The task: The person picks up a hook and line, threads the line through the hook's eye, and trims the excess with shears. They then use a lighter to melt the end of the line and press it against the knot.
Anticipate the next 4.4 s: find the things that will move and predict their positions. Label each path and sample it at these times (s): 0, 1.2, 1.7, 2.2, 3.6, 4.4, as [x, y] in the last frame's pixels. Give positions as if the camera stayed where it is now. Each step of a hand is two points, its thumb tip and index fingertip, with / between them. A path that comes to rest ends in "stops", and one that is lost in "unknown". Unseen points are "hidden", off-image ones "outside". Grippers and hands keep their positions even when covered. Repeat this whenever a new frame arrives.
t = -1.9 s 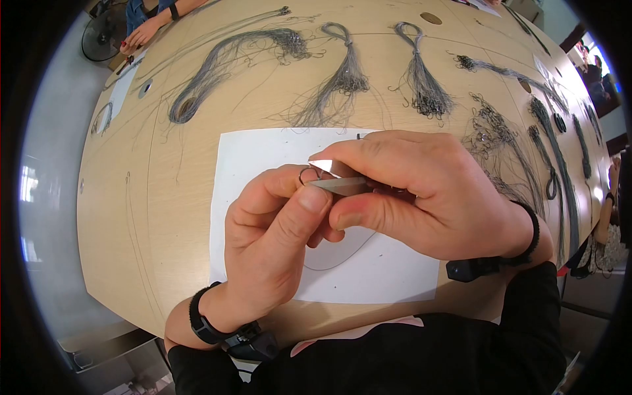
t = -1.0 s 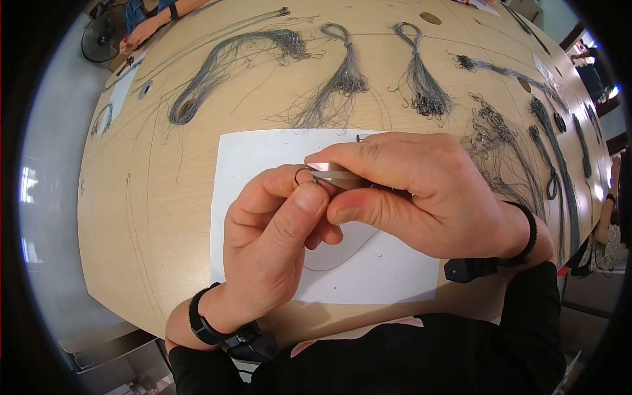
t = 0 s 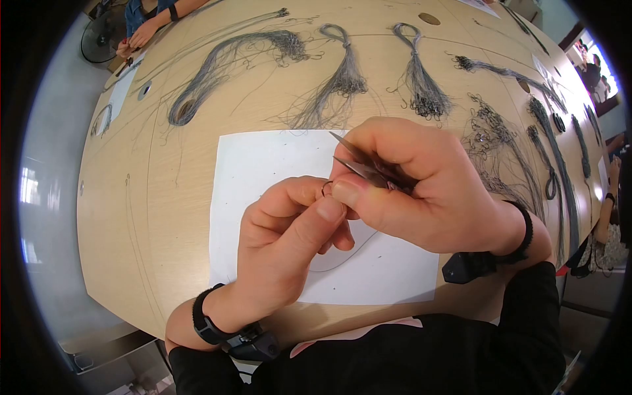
pink-handled thread shears: [377, 172] [382, 157] [385, 155] [381, 169] [387, 166] [381, 168]
right hand: [350, 197]/[342, 178] [341, 175]/[351, 182] [347, 174]/[349, 176] [344, 183]/[346, 188] stops

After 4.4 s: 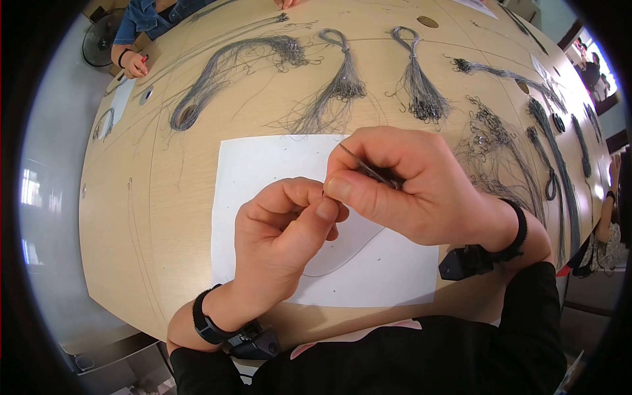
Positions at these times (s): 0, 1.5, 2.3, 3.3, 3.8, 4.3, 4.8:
pink-handled thread shears: [376, 172] [384, 157] [381, 170] [392, 146] [378, 179] [389, 160] [351, 183]
fishing hook with line: [325, 193] [321, 187] [325, 190] [304, 174] [317, 180] [306, 177] [304, 175]
left hand: [322, 203]/[332, 203] [313, 196]/[329, 196] [318, 201]/[336, 202] [299, 185]/[316, 186] [312, 194]/[324, 192] [304, 193]/[316, 189] [299, 189]/[311, 185]
right hand: [343, 187]/[344, 186] [354, 175]/[353, 181] [344, 183]/[346, 190] [355, 161]/[357, 147] [352, 189]/[345, 178] [351, 185]/[350, 157] [338, 217]/[322, 164]

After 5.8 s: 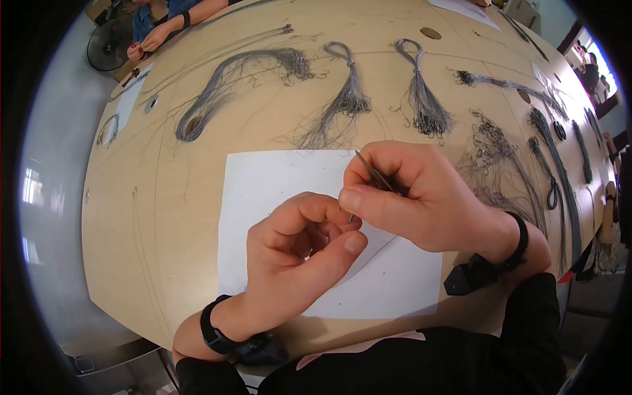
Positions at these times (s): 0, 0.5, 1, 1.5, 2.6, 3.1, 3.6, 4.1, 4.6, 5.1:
pink-handled thread shears: [380, 178] [378, 177] [382, 177] [389, 174] [407, 179] [386, 198] [382, 205] [384, 208] [348, 195] [360, 204]
fishing hook with line: [352, 217] [339, 208] [340, 205] [344, 200] hidden hidden [61, 273] [132, 192] hidden hidden
left hand: [347, 230]/[352, 223] [334, 223]/[344, 219] [335, 228]/[337, 214] [334, 216]/[343, 208] unknown
right hand: [352, 202]/[361, 208] [352, 200]/[360, 209] [353, 199]/[362, 205] [356, 193]/[359, 193] [358, 205]/[344, 192] [345, 244]/[337, 237] [346, 246]/[336, 238] [339, 229]/[329, 219] [355, 208]/[352, 189] [389, 202]/[396, 179]

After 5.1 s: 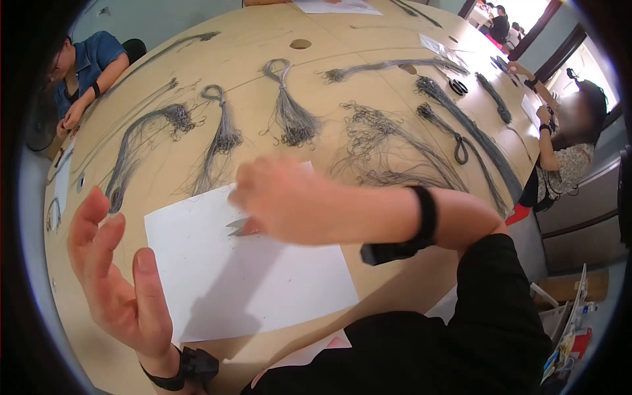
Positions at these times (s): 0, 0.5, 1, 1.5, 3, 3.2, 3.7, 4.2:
pink-handled thread shears: [249, 227] [265, 221] stops
fishing hook with line: hidden hidden [357, 97] [255, 120] [174, 226] [177, 229] [173, 232] [174, 220]
left hand: [137, 257]/[115, 215] [170, 254]/[160, 224] [189, 253]/[186, 227] [215, 242]/[208, 217] [183, 244]/[170, 229] [187, 245]/[171, 231] [186, 246]/[161, 214] [181, 234]/[173, 228]
right hand: [255, 220]/[257, 199] [357, 101]/[372, 100] [357, 91]/[364, 97] [261, 112]/[262, 115] [190, 233]/[184, 224] [190, 233]/[189, 224] [185, 234]/[196, 222] [190, 226]/[194, 219]

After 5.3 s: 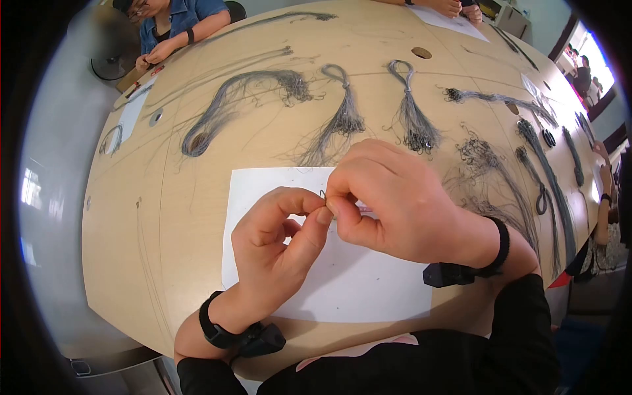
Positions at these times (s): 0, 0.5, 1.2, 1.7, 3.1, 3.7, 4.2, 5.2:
fishing hook with line: [323, 196] [319, 194] [304, 193] [420, 46] [323, 199] [324, 206] [322, 198] [325, 199]
left hand: [323, 215]/[321, 206] [315, 209]/[320, 203] [237, 170]/[255, 162] [53, 199]/[54, 202] [324, 218]/[326, 209] stops
right hand: [345, 199]/[347, 197] [349, 198]/[347, 193] [335, 207]/[339, 193] [442, 58]/[434, 54] [347, 207]/[352, 201] [341, 207]/[345, 200] [343, 210]/[353, 202] [350, 207]/[345, 197]

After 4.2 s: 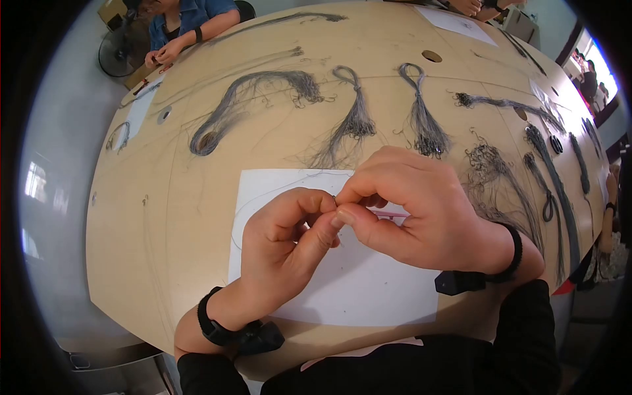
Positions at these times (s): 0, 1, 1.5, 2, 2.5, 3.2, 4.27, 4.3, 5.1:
left hand: [339, 219]/[336, 215] [339, 221]/[339, 216] [342, 226]/[344, 220] [333, 220]/[340, 219] [337, 223]/[333, 208] [327, 215]/[326, 207] [328, 224]/[323, 223] [328, 224]/[323, 222] [327, 218]/[332, 218]
right hand: [356, 216]/[367, 208] [364, 213]/[359, 203] [357, 209]/[364, 204] [370, 193]/[346, 186] [369, 201]/[355, 194] [361, 201]/[345, 186] [364, 208]/[349, 197] [363, 210]/[349, 200] [366, 215]/[355, 207]

